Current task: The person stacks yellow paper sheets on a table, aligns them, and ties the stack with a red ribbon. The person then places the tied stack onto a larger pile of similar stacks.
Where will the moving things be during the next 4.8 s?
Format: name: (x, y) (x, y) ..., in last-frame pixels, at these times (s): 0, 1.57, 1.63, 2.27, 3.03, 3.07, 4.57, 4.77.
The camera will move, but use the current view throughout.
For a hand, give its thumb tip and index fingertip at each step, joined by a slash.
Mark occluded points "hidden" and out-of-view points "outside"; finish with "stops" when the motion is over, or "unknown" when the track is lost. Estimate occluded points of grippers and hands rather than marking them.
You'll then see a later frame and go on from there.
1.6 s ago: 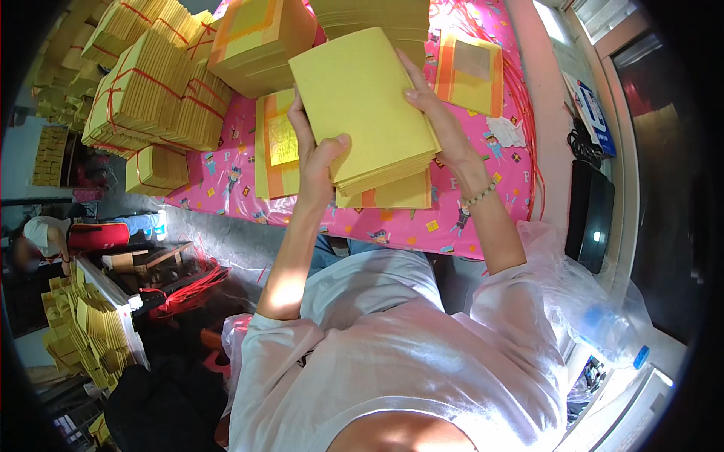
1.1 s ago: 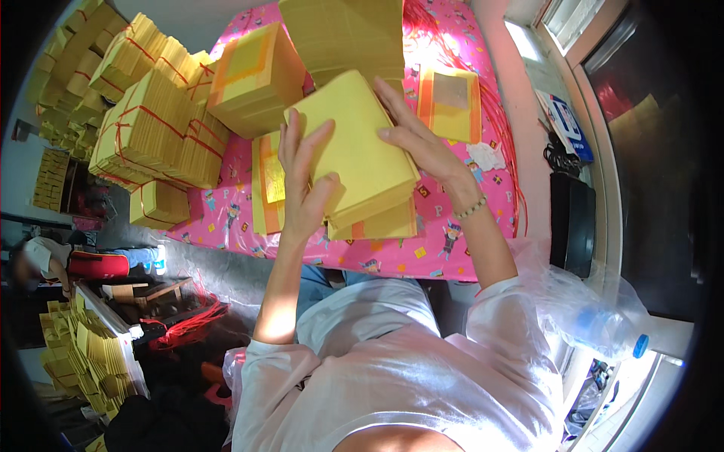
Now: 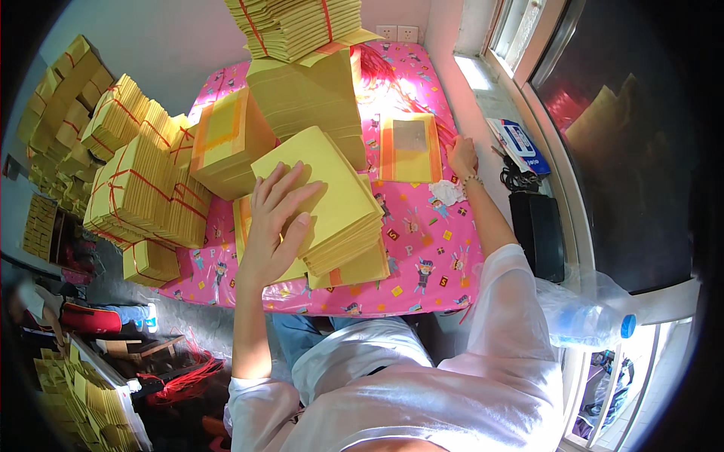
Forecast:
red ribbon: hidden (280, 163) (290, 157) (317, 173) stops
left hand: (308, 216)/(317, 188) (275, 176)/(289, 195) (277, 178)/(291, 198) (281, 206)/(290, 223) (271, 219)/(274, 217) (269, 221)/(271, 217) (271, 230)/(267, 231) (263, 230)/(258, 228)
right hand: (449, 144)/(455, 142) (325, 153)/(334, 157) (351, 126)/(357, 138) (372, 143)/(374, 154) (371, 165)/(366, 172) (371, 165)/(366, 172) (365, 176)/(356, 179) (369, 177)/(359, 179)

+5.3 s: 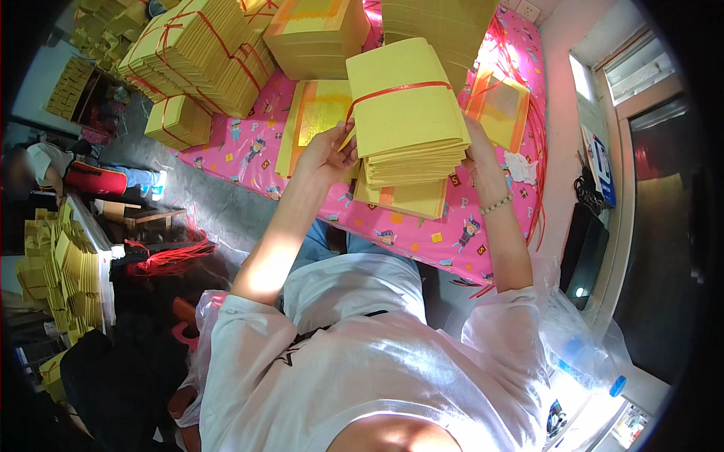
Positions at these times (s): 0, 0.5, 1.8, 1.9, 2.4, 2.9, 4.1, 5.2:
stack of folded yellow paper: (407, 111) (397, 112) (399, 112) (401, 112) (408, 111) (418, 114) (411, 96) (419, 125)
red ribbon: (398, 87) (388, 87) (390, 89) (393, 90) (405, 91) (417, 97) (350, 74) (396, 59)
left hand: (341, 123)/(345, 120) (341, 126)/(349, 122) (362, 123)/(364, 131) (365, 123)/(367, 131) (369, 131)/(371, 137) (363, 140)/(366, 137) (350, 61)/(372, 55) (421, 81)/(423, 75)
right hand: (446, 107)/(437, 111) (436, 112)/(427, 116) (438, 112)/(427, 117) (436, 112)/(427, 117) (452, 121)/(442, 118) (456, 126)/(447, 124) (455, 78)/(452, 77) (421, 70)/(415, 62)

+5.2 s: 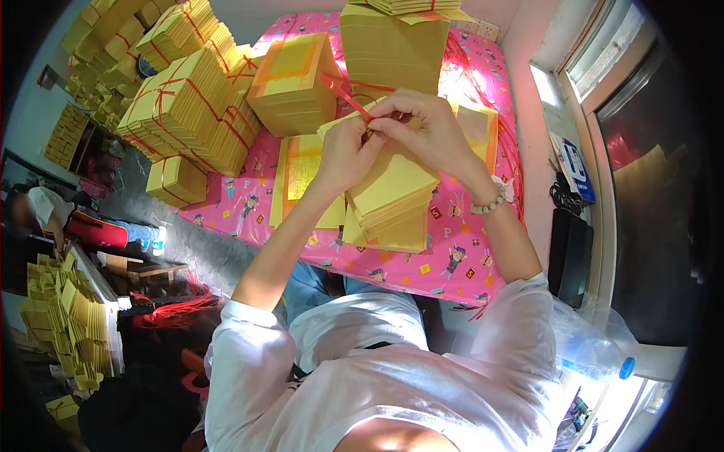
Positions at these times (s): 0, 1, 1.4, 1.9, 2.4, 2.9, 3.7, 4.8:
red ribbon: (363, 113) (380, 121) (374, 117) (381, 137) (383, 142) (377, 149) (371, 149) (365, 178)
left hand: (388, 129)/(390, 122) (382, 119)/(393, 132) (389, 120)/(398, 134) (368, 140)/(376, 139) (364, 141)/(371, 142) (363, 142)/(368, 144) (342, 95)/(347, 101) (318, 161)/(328, 152)
right hand: (384, 121)/(379, 114) (412, 142)/(409, 124) (390, 105)/(389, 117) (412, 116)/(418, 119) (430, 117)/(434, 121) (433, 218)/(437, 214) (407, 220)/(398, 217) (426, 199)/(423, 198)

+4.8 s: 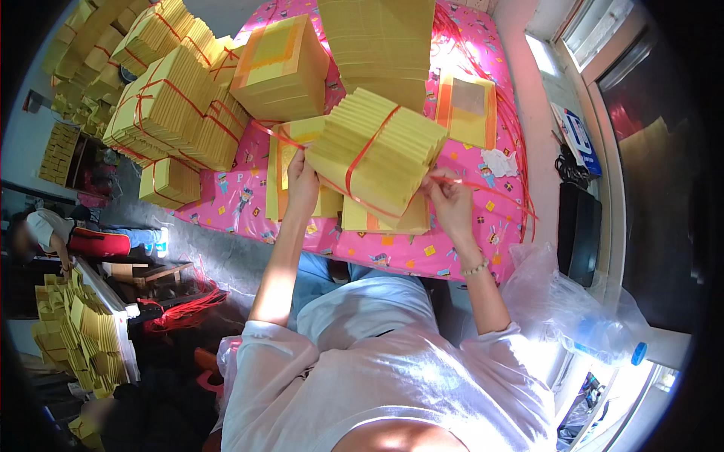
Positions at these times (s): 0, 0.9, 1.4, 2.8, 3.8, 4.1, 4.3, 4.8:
stack of folded yellow paper: (376, 155) (380, 153) (386, 176) (391, 187) stops
red ribbon: (359, 160) (373, 146) (385, 170) (366, 152) (371, 203) (427, 185) (404, 170) (409, 167)
left hand: (308, 147)/(318, 137) (305, 125)/(315, 116) (306, 125)/(325, 117) (447, 167)/(434, 153) (427, 165)/(448, 155) (428, 160)/(442, 155) (435, 166)/(437, 162) (440, 169)/(431, 164)
right hand: (425, 178)/(422, 177) (459, 137)/(455, 131) (455, 167)/(449, 160) (451, 153)/(455, 149) (446, 152)/(436, 152) (452, 158)/(453, 153) (458, 168)/(464, 165) (454, 179)/(459, 181)

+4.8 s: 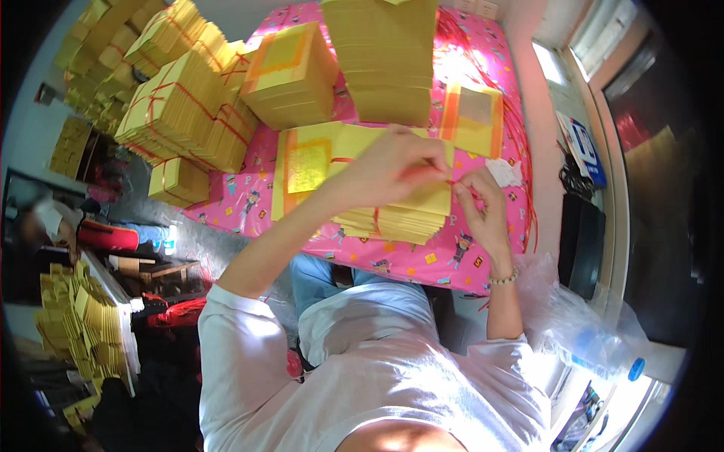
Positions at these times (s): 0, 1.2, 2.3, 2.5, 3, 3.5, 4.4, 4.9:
stack of folded yellow paper: (390, 190) (390, 190) (390, 190) (390, 190) (390, 190) (390, 190) (390, 190) (395, 167)
red ribbon: (413, 174) (416, 170) (379, 184) (375, 192) (364, 153) (365, 156) (409, 167) (400, 148)
left hand: (442, 177)/(434, 172) (448, 164)/(439, 164) (452, 174)/(439, 170) (447, 178)/(441, 172) (433, 182)/(449, 177) (432, 177)/(443, 173) (396, 159)/(397, 143) (319, 202)/(330, 169)
right hand: (457, 188)/(462, 190) (463, 184)/(468, 178) (453, 188)/(457, 188) (452, 183)/(455, 180) (450, 169)/(443, 163) (451, 175)/(449, 169) (461, 172)/(461, 164) (455, 130)/(439, 124)

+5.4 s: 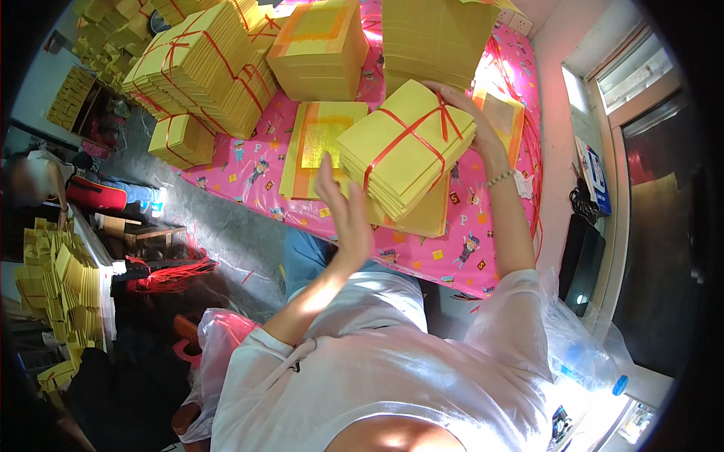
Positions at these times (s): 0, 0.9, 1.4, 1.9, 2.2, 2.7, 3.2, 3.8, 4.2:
stack of folded yellow paper: (405, 147) (390, 149) (391, 151) (391, 149) (390, 146) (394, 147) (392, 147) (396, 149) (398, 149)
left hand: (356, 183)/(328, 156) (388, 183)/(338, 131) (395, 186)/(348, 129) (391, 179)/(348, 127) (380, 175)/(342, 132) (382, 179)/(348, 134) (395, 194)/(339, 140) (391, 191)/(340, 140) (390, 189)/(343, 140)
right hand: (445, 88)/(431, 86) (419, 188)/(406, 170) (418, 183)/(406, 166) (403, 187)/(403, 170) (399, 189)/(398, 175) (398, 195)/(399, 185) (396, 196)/(398, 181) (395, 198)/(392, 182) (397, 201)/(392, 184)

